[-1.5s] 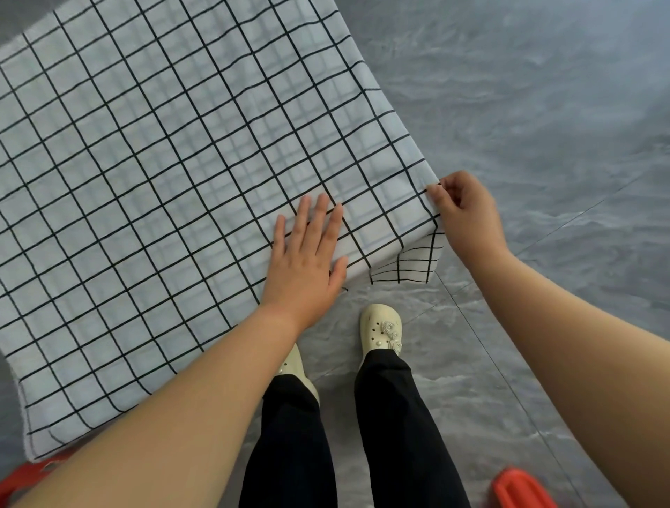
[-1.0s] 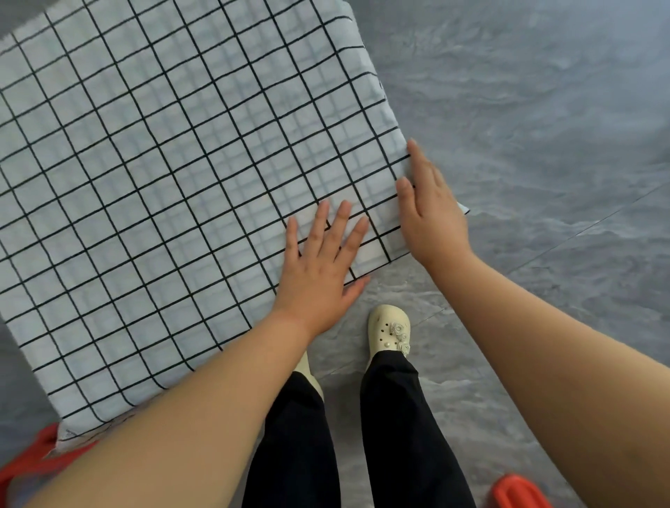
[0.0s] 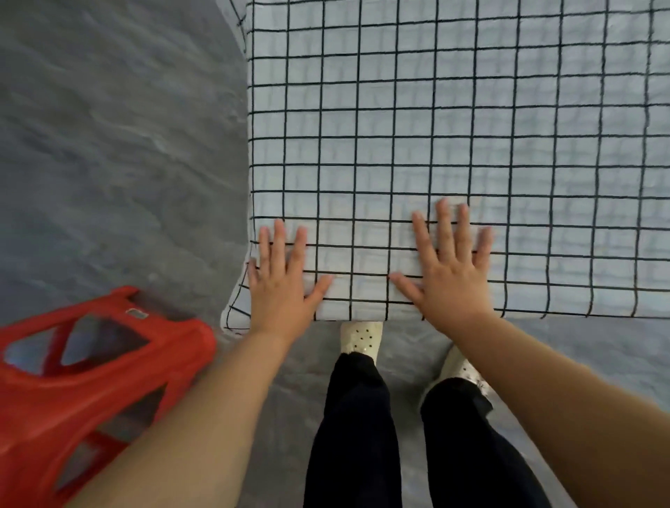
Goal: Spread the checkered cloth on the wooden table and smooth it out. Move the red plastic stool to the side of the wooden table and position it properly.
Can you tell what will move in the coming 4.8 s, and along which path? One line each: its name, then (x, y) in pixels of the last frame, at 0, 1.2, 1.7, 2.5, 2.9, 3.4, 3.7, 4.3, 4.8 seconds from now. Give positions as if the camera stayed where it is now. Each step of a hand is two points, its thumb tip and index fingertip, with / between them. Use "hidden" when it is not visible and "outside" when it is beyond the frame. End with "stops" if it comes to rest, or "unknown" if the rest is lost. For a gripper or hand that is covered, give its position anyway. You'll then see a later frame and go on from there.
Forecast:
white checkered cloth: (461, 157) (488, 162) stops
plain red plastic stool: (84, 388) (84, 388) (84, 388) (101, 386) (97, 396) (159, 240) (224, 172) (235, 161) (325, 125)

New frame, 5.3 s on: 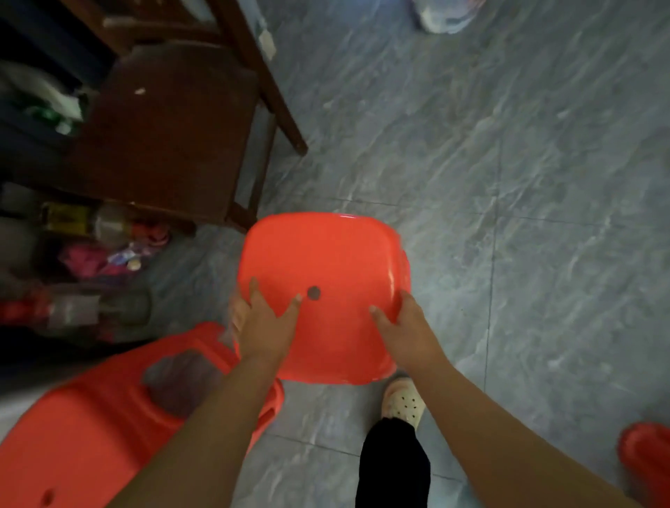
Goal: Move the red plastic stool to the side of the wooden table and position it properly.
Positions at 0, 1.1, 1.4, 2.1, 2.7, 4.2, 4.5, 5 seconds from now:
plain red plastic stool: (319, 296) outside hidden hidden hidden outside outside outside

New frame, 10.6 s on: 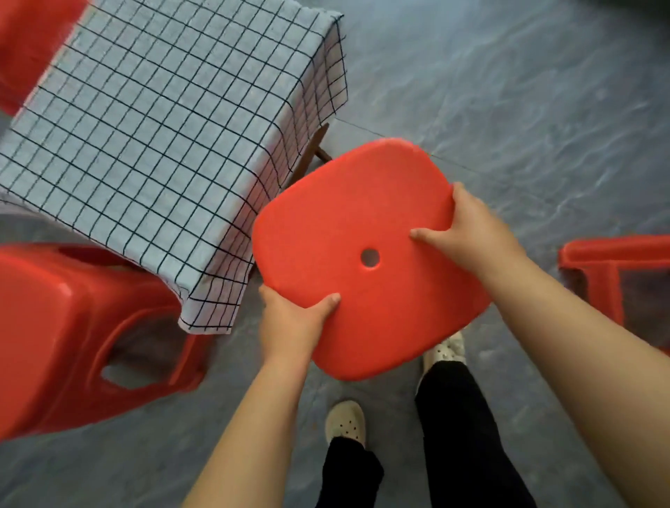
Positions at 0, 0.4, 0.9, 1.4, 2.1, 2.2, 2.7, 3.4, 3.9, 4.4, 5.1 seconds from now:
plain red plastic stool: (370, 258) (373, 243) (359, 251) (388, 257) stops
red stool with floral print: (620, 278) (620, 278) (620, 278) (620, 278) (620, 278) outside outside outside (520, 9) outside (289, 8)
left hand: (339, 293)/(281, 280) (366, 258)/(323, 272) (372, 248)/(327, 269) (461, 208)/(425, 139) outside outside outside outside outside outside outside
right hand: (408, 233)/(442, 201) (405, 181)/(418, 150) (409, 173)/(414, 135) (538, 162)/(558, 145) outside outside outside outside outside outside outside

